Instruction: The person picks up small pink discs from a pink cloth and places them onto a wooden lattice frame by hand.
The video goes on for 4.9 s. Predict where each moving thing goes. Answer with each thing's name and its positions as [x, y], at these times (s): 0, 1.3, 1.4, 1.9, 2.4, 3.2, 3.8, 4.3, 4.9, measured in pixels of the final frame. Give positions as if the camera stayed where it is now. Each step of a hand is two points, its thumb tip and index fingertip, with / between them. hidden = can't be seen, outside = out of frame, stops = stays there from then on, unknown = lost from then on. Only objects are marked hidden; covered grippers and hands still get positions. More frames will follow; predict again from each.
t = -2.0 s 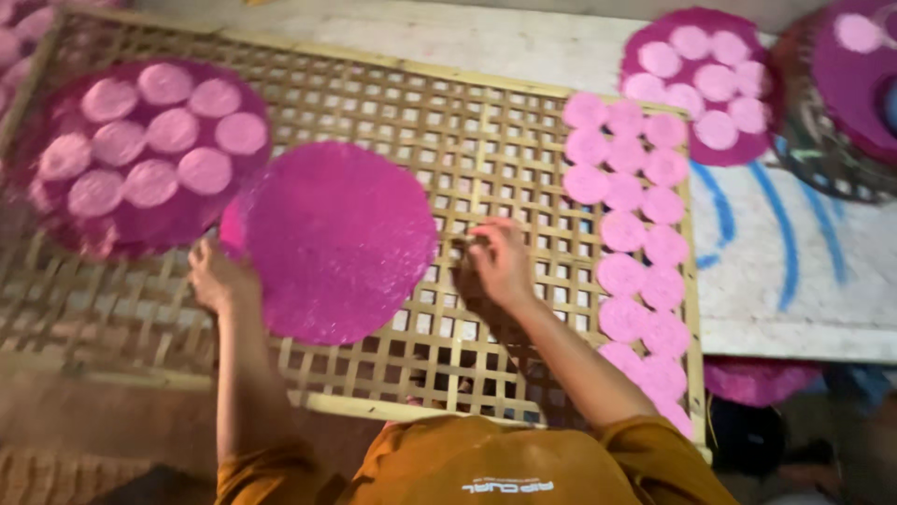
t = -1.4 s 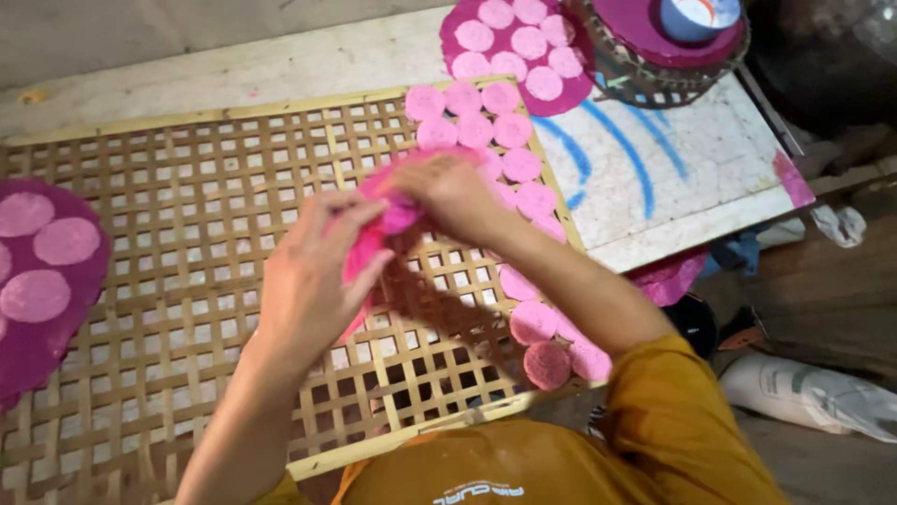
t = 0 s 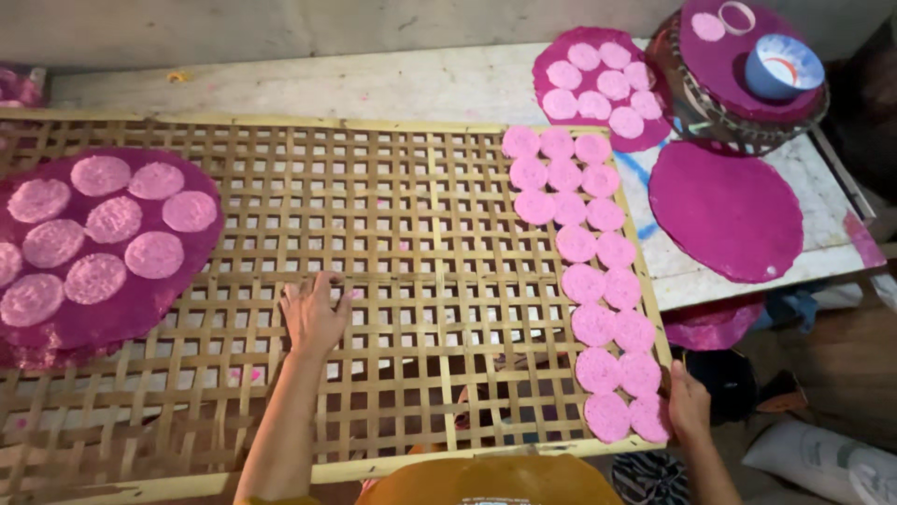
wooden lattice frame: [287, 295] [279, 305] [268, 307] [282, 268] stops
round magenta cloth: [91, 245] [101, 279] [152, 296] [288, 319] [330, 307] stops
round dark pink mesh cloth: [70, 351] [85, 303] [132, 322] [250, 354] [299, 332] stops
small pink disc: [189, 212] [213, 211] [250, 220] [356, 251] [448, 271] [538, 219] [528, 201] stops
small pink disc: [156, 181] [177, 199] [211, 214] [327, 243] [327, 243] [368, 239] [534, 247] [540, 237] [540, 237]
small pink disc: [154, 254] [215, 243] [265, 254] [384, 306] [384, 306] [384, 306] [384, 306] [457, 296] [540, 278]
small pink disc: [95, 278] [130, 329] [188, 343] [355, 348] stops
small pink disc: [101, 174] [115, 215] [155, 234] [283, 262] stops
small pink disc: [114, 219] [140, 248] [186, 263] [267, 275] [340, 285] stops
small pink disc: [53, 243] [106, 283] [161, 302] [305, 332] stops
small pink disc: [6, 262] [59, 324] [124, 348] [268, 374] stops
small pink disc: [39, 199] [70, 254] [121, 277] [259, 305] stops
left hand: [353, 292]/[337, 276] [218, 279]/[218, 271] [268, 285]/[273, 275] [349, 264]/[335, 244] [450, 280]/[445, 267] [383, 255]/[375, 241] [376, 305]/[369, 279] [456, 313]/[448, 297] [357, 345]/[351, 329]
right hand: [678, 354]/[668, 364] [525, 417]/[527, 408] [514, 399]/[515, 389] [427, 326]/[423, 317] [465, 270]/[454, 264] [540, 226]/[547, 214] [543, 251]/[552, 248] [501, 282]/[485, 284] [552, 278]/[563, 262]

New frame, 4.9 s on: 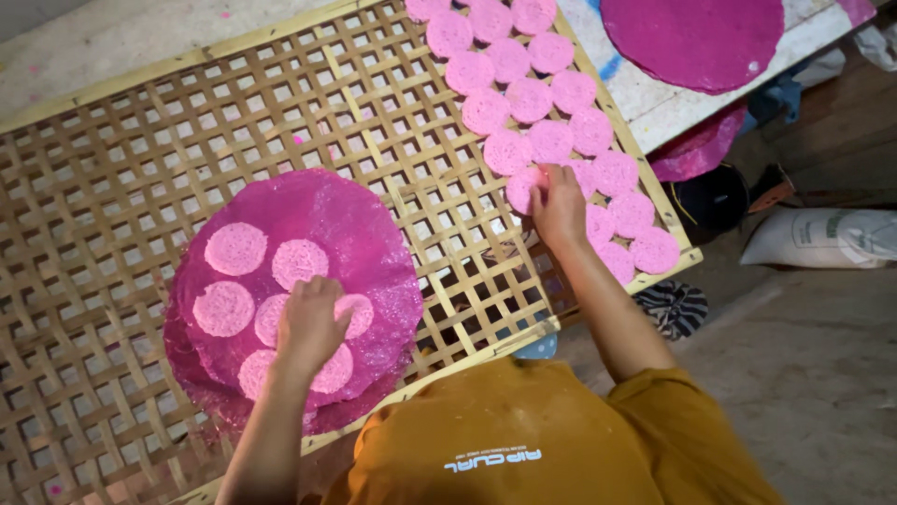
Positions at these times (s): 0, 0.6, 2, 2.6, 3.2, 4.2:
small pink disc: [352, 314] [536, 244] [556, 239] stops
small pink disc: [235, 248] [235, 248] [578, 262] [575, 286] stops
small pink disc: [331, 368] [331, 368] [345, 359] [402, 294] [417, 9] [417, 17]
small pink disc: [300, 265] [300, 265] [300, 265] [300, 265] [300, 265] [430, 46]
left hand: [353, 314]/[341, 299] [322, 241]/[287, 220] [361, 350]/[359, 314] [406, 310]/[388, 293] [318, 244]/[304, 225] [365, 167]/[350, 137]
right hand: [535, 186]/[543, 166] [530, 251]/[533, 224] [589, 260]/[598, 244] [448, 271]/[416, 297] [427, 10]/outside [443, 56]/[441, 38]

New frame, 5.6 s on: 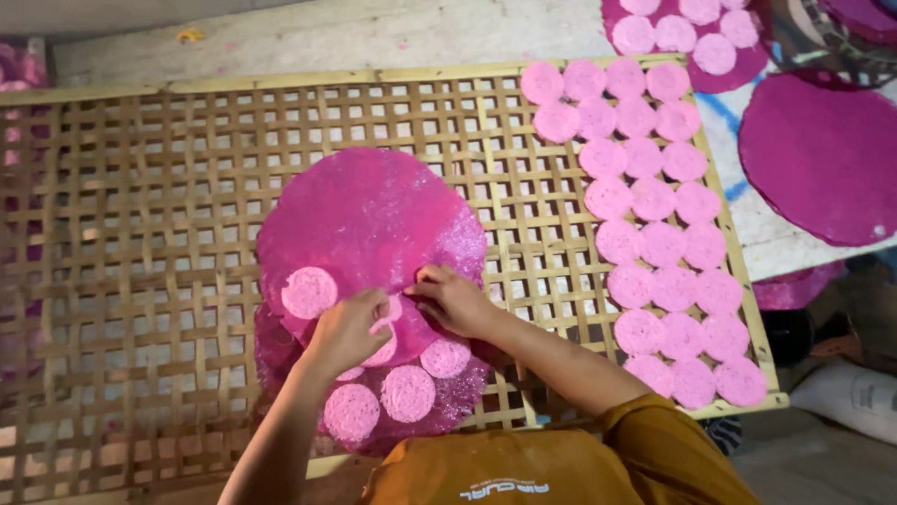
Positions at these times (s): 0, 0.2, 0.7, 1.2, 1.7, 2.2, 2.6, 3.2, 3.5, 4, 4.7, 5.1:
round magenta cloth: [371, 255] [386, 249] [386, 249] [386, 249] [386, 249] [386, 249] [387, 251] [393, 244] [389, 242] [236, 264] [164, 287] [164, 287]
small pink disc: [556, 121] [556, 121] [556, 121] [556, 121] [556, 121] [556, 121] [560, 119] [549, 104] stops
small pink disc: [385, 309] [405, 277] [564, 162] [576, 152] [566, 142] stops
small pink disc: [376, 344] [376, 344] [376, 344] [383, 337] [510, 252] [573, 184] stops
small pink disc: [308, 292] [308, 292] [308, 292] [308, 292] [308, 292] [308, 292] [308, 292] [308, 292] [345, 280] [542, 234] [574, 217] [574, 217]
small pink disc: hidden hidden hidden hidden hidden hidden hidden hidden hidden [404, 243] [404, 243] [439, 244]
left hand: [383, 323]/[376, 312] [420, 298]/[408, 293] [378, 327]/[363, 296] [367, 348]/[356, 338] [397, 311]/[380, 293] [338, 319]/[323, 311] [316, 326]/[301, 318] [316, 294]/[304, 286] [332, 285]/[330, 282] [105, 322]/[115, 321] [388, 258]/[370, 234] [445, 252]/[434, 240]
right hand: [413, 307]/[406, 296] [445, 275]/[429, 280] [571, 164]/[566, 160] [568, 159]/[583, 144] [511, 253]/[508, 236] [581, 180]/[581, 159] [548, 133]/[551, 127] [433, 236]/[433, 231] [355, 298]/[350, 279] [547, 235]/[552, 220] [520, 244]/[528, 227] [473, 261]/[462, 255]

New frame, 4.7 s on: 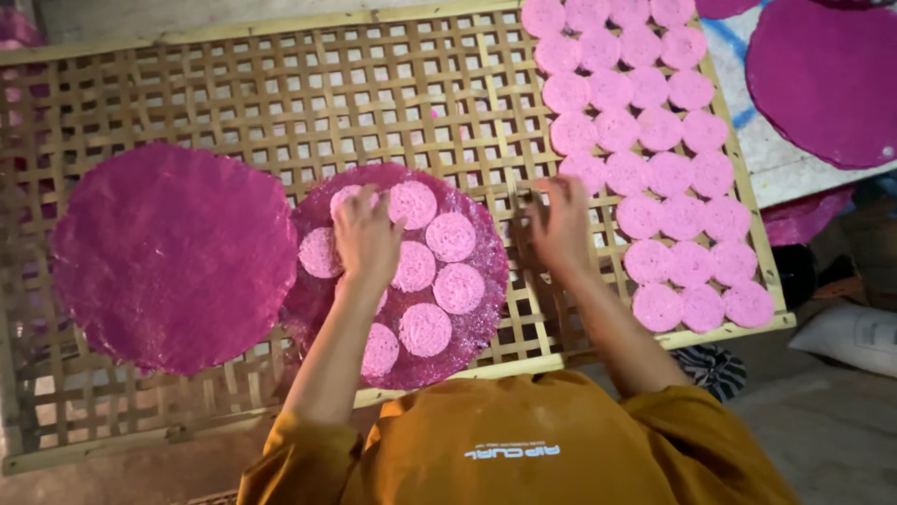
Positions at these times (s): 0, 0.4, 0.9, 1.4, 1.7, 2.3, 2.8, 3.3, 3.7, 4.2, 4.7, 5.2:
small pink disc: [411, 205] [451, 205] [603, 212] [548, 177] stops
small pink disc: [450, 236] [450, 236] [458, 238] [533, 264] [608, 249] [556, 216] stops
small pink disc: [458, 288] [458, 288] [458, 288] [458, 288] [478, 281] [566, 313] [609, 298] [565, 263] stops
small pink disc: [411, 265] [411, 265] [411, 265] [411, 265] [411, 265] [411, 265] [392, 264] [440, 284] [552, 304] [518, 116] [479, 8] [474, 5]
small pink disc: [350, 205] [350, 205] [350, 205] [350, 205] [350, 205] [350, 205] [350, 205] [350, 205] [350, 205] [358, 193] [311, 159] [383, 96]
left hand: [397, 223]/[378, 199] [456, 214]/[444, 202] [447, 248]/[440, 215] [523, 282]/[510, 263] [457, 290]/[454, 254] [536, 338]/[519, 304] [397, 275]/[374, 238] [448, 292]/[441, 280] [374, 252]/[354, 208] [365, 209]/[357, 203] [321, 186]/[308, 183] [400, 142]/[384, 128]
right hand: [531, 204]/[538, 185] [484, 222]/[473, 216] [599, 212]/[608, 193] [538, 255]/[523, 249] [597, 249]/[600, 229] [549, 303]/[533, 293] [597, 293]/[605, 271] [520, 305]/[505, 292] [552, 306]/[563, 287] [532, 121]/[535, 107] [495, 14]/outside [418, 112]/[411, 111]

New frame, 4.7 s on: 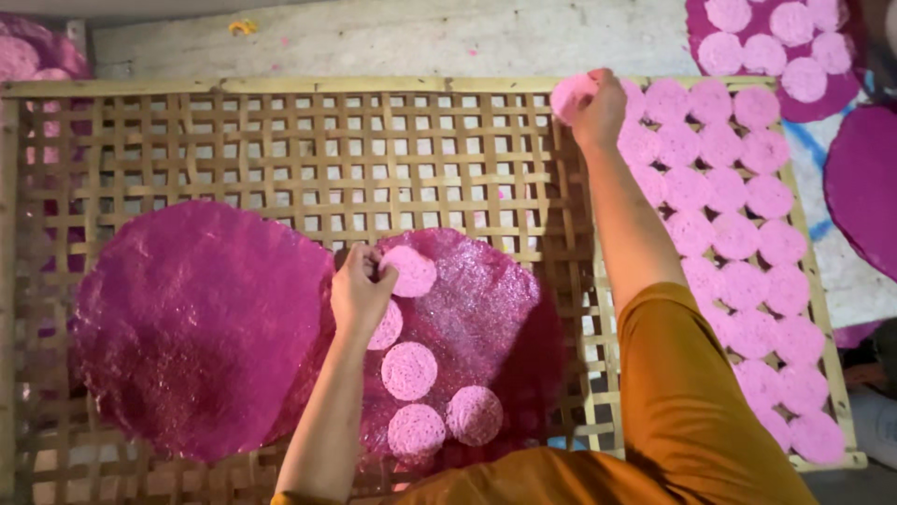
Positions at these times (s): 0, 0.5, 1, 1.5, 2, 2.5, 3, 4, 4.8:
round dark pink mesh cloth: [448, 344] [448, 344] [448, 344] [448, 344] [463, 351] [462, 338] [481, 336] [341, 283] [350, 290]
small pink disc: [408, 271] [494, 217] [589, 142] [592, 148] stops
small pink disc: [409, 370] [409, 370] [423, 365] [460, 390] [490, 377] [581, 206] [601, 184] stops
small pink disc: [381, 323] [381, 323] [381, 323] [381, 323] [381, 323] [381, 323] [430, 299] [604, 219] [604, 219]
small pink disc: [474, 415] [474, 415] [474, 415] [474, 415] [474, 415] [474, 415] [474, 415] [474, 415] [587, 254]
small pink disc: [416, 432] [416, 432] [416, 432] [416, 432] [416, 432] [416, 432] [416, 432] [360, 364] [327, 357]
left hand: [392, 267]/[378, 262] [487, 240]/[469, 221] [422, 359]/[424, 327] [460, 385]/[457, 365] [380, 313]/[367, 290] [382, 286]/[365, 264] [396, 293]/[403, 291] [342, 365]/[346, 325] [323, 352]/[319, 341]
right hand: [580, 98]/[590, 78] [501, 201]/[489, 194] [598, 136]/[607, 116] [476, 363]/[464, 355] [485, 372]/[492, 341] [596, 198]/[591, 184] [517, 225]/[518, 221] [444, 311]/[442, 294] [596, 253]/[603, 242]

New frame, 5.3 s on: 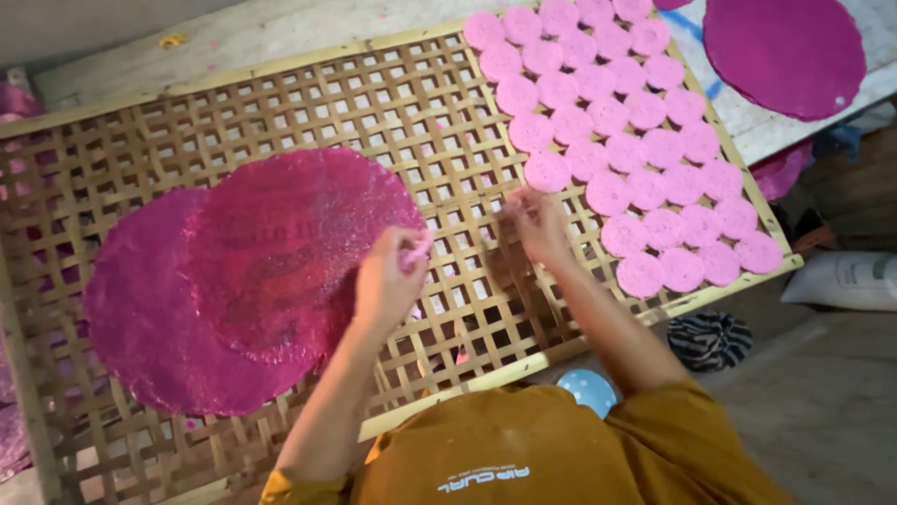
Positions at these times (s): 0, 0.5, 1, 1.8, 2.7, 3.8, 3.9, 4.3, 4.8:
wooden lattice frame: [371, 245] [371, 245] [371, 245] [371, 245] [296, 263] [379, 229] stops
round dark pink mesh cloth: [306, 255] [297, 262] [240, 291] [327, 265] stops
pink mesh cloth with discs: hidden hidden hidden [16, 383] [53, 360] outside outside outside [86, 335]
small pink disc: [415, 250] [562, 217] [557, 219] hidden hidden hidden hidden hidden hidden
left hand: [426, 255]/[419, 237] [251, 260]/[194, 250] [136, 337]/[98, 316] [37, 500]/outside outside outside outside outside outside
right hand: [509, 207]/[508, 210] [571, 208]/[573, 191] [567, 204]/[579, 183] [233, 364]/[223, 349] outside/[52, 498] [45, 432]/[21, 393] [42, 317]/[43, 287] outside [106, 294]/[116, 286]

